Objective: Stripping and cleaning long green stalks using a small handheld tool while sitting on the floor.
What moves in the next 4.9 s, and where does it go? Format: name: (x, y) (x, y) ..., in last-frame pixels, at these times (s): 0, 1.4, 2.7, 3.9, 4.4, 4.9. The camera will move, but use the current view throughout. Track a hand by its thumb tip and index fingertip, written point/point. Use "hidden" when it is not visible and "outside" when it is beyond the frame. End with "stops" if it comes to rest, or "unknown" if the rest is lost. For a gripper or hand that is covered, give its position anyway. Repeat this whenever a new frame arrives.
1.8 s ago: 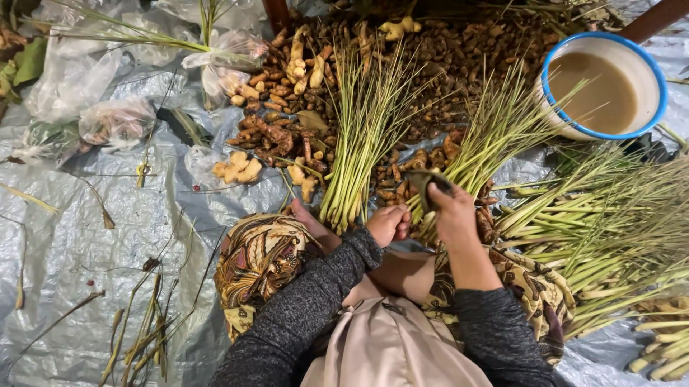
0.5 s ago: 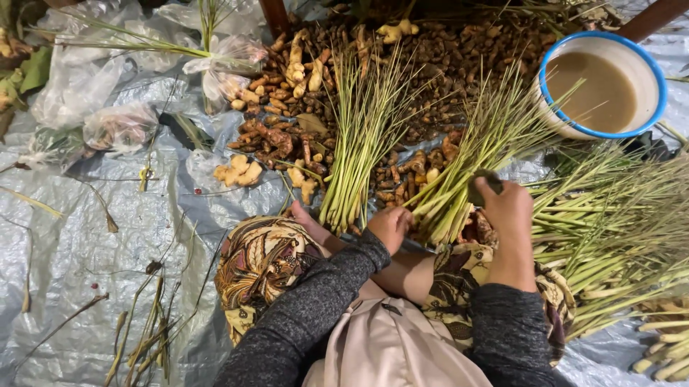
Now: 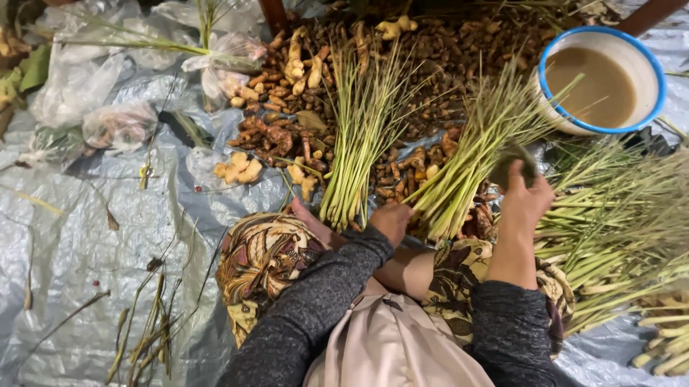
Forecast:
dark green scrubbing pad: (512, 167) (404, 189) (414, 189) (422, 183) (472, 173) (474, 172)
lemongrass stalk: hidden (433, 105) (463, 119) (438, 112) (486, 158) (490, 148)
left hand: (411, 212)/(407, 214) (401, 200)/(394, 190) (400, 193)/(403, 203) (408, 202)/(403, 199) (425, 213)/(420, 235) (422, 214)/(415, 207)
right hand: (518, 160)/(514, 166) (403, 194)/(402, 197) (406, 191)/(407, 190) (411, 185)/(408, 187) (460, 175)/(462, 175) (463, 170)/(465, 166)

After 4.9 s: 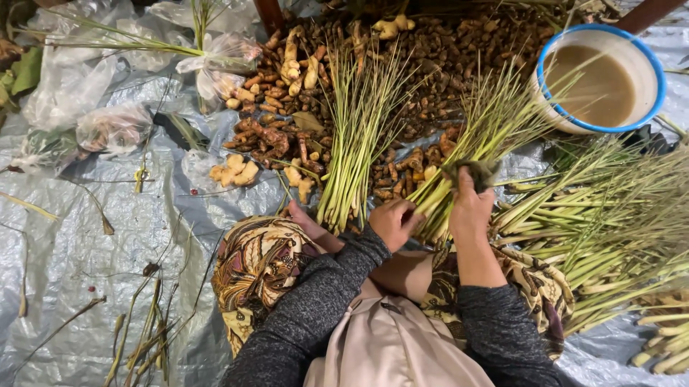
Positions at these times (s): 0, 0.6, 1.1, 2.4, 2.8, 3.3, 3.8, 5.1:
dark green scrubbing pad: (474, 173) (429, 183) (464, 171) (428, 183) (421, 188) (462, 177) (409, 193) (420, 190)
lemongrass stalk: (490, 148) (474, 131) (485, 148) (462, 123) (469, 122) (476, 150) (440, 115) (466, 130)
left hand: (421, 215)/(414, 208) (410, 198)/(409, 216) (415, 199)/(417, 223) (411, 202)/(411, 220) (409, 204)/(402, 210) (429, 244)/(419, 256) (400, 212)/(391, 219) (408, 205)/(404, 215)
right hand: (463, 171)/(464, 167) (420, 188)/(418, 192) (455, 170)/(451, 172) (427, 183)/(425, 183) (417, 194)/(414, 195) (458, 174)/(458, 168) (400, 196)/(405, 193) (412, 187)/(412, 184)

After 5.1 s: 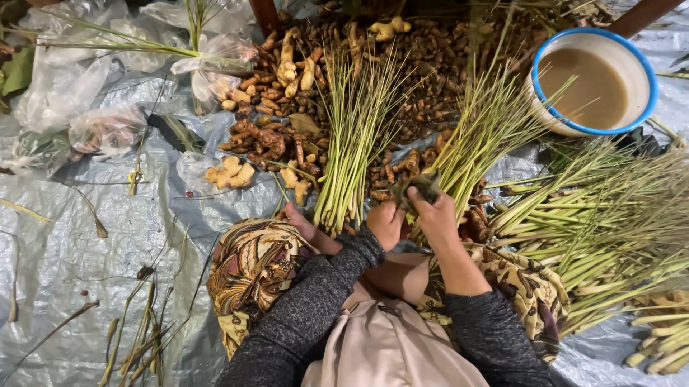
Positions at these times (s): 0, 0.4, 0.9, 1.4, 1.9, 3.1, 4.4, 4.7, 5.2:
dark green scrubbing pad: (418, 191) (466, 179) (451, 179) (442, 182) (491, 172) (442, 187) (501, 176) (469, 180) (402, 209)
lemongrass stalk: (463, 131) (479, 152) (453, 130) (473, 146) (496, 161) (473, 155) hidden hidden hidden
lemongrass stalk: hidden hidden hidden hidden hidden hidden hidden (359, 143) (465, 157)
left hand: (405, 206)/(401, 217) (422, 215)/(426, 234) (411, 203)/(411, 227) (417, 209)/(418, 232) (416, 216)/(419, 223) (411, 210)/(411, 221) (357, 206)/(349, 203) (360, 213)/(351, 211) (394, 216)/(387, 210)
right hand: (410, 188)/(410, 186) (465, 174)/(462, 168) (457, 174)/(439, 166) (440, 180)/(441, 182) (494, 165)/(490, 161) (431, 182)/(436, 182) (495, 166)/(491, 169) (465, 172)/(460, 175) (396, 198)/(389, 197)

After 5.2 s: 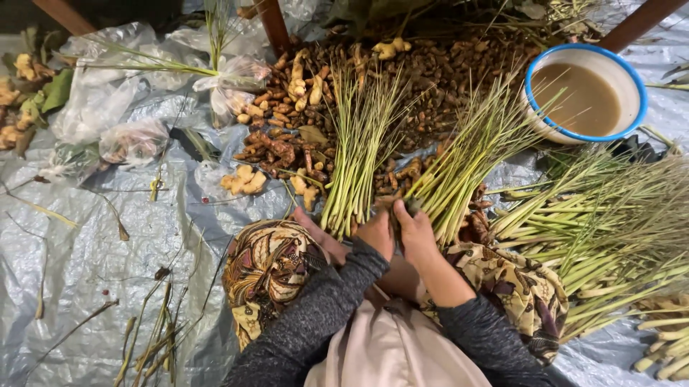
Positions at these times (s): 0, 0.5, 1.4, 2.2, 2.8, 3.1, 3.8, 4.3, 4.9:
dark green scrubbing pad: (401, 210) (458, 196) (416, 213) (391, 220) (412, 204) (400, 218) (393, 227) (453, 197) (395, 236)
lemongrass stalk: (458, 161) (464, 189) (437, 168) (419, 144) (446, 166) (439, 173) (416, 157) (459, 183) (428, 173)
left hand: (394, 219)/(387, 213) (393, 252)/(394, 269) (388, 255)/(388, 269) (378, 243)/(374, 260) (385, 241)/(390, 257) (381, 243)/(378, 265) (384, 243)/(374, 263) (400, 268)/(400, 287) (385, 248)/(383, 269)
right hand: (394, 199)/(388, 199) (455, 183)/(446, 184) (411, 209)/(405, 209) (382, 219)/(386, 235) (403, 210)/(399, 206) (391, 220)/(384, 230) (379, 231)/(376, 230) (439, 197)/(432, 197) (386, 239)/(376, 245)

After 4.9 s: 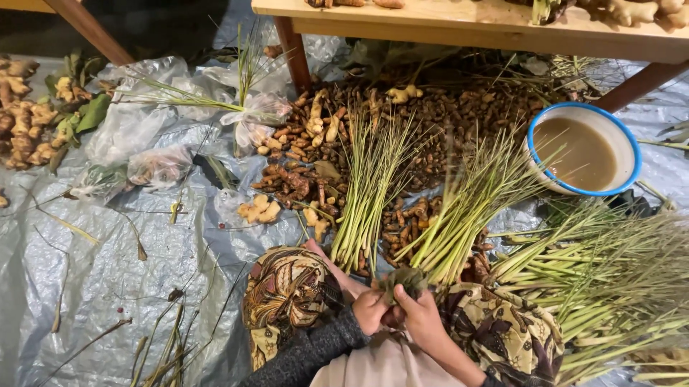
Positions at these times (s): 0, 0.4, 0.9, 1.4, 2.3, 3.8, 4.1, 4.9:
dark green scrubbing pad: (404, 283) (441, 257) (402, 271) (458, 249) (405, 267) (453, 231) (442, 234) (422, 253)
lemongrass stalk: (436, 224) (451, 240) (433, 222) (464, 240) (439, 220) (453, 227) (447, 220) (436, 221)
left hand: (393, 289)/(390, 308) (400, 304)/(399, 325) (388, 282)/(389, 299) (397, 300)/(393, 316) (387, 277)/(388, 301) (399, 290)/(402, 306) (402, 292)/(403, 299) (398, 289)/(402, 309)
right hand: (396, 286)/(386, 289) (433, 257)/(434, 259) (392, 275)/(395, 276) (447, 248)/(441, 245) (391, 272)/(394, 278) (447, 229)/(438, 231) (430, 238)/(426, 236) (408, 256)/(406, 264)

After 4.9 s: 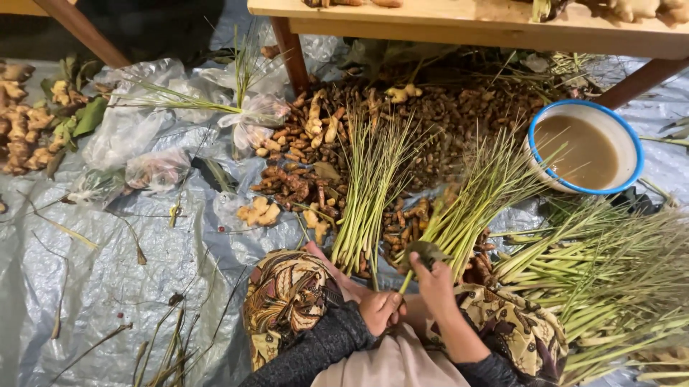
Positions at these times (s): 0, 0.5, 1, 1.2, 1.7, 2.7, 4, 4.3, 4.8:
dark green scrubbing pad: (424, 256) (482, 214) (492, 228) (499, 224) (432, 239) (461, 233) (415, 259) (408, 267) (460, 249)
lemongrass stalk: (438, 224) (449, 215) hidden hidden hidden hidden hidden hidden hidden
few lemongrass stalks: hidden hidden (370, 175) (372, 174) (393, 174) (451, 238) (423, 233) (423, 228) (449, 239)
left hand: (400, 292)/(404, 312) (410, 274)/(401, 272) (362, 228)/(362, 230) (363, 230)/(360, 231) (387, 230)/(385, 232) (412, 303)/(414, 304) (401, 284)/(396, 288) (397, 279)/(393, 278) (411, 294)/(406, 308)
right hand: (411, 259)/(408, 267) (460, 221)/(473, 238) (473, 235)/(498, 242) (482, 229)/(501, 244) (427, 240)/(423, 243) (475, 225)/(453, 225) (427, 252)/(405, 256) (403, 263)/(402, 252) (453, 241)/(457, 233)

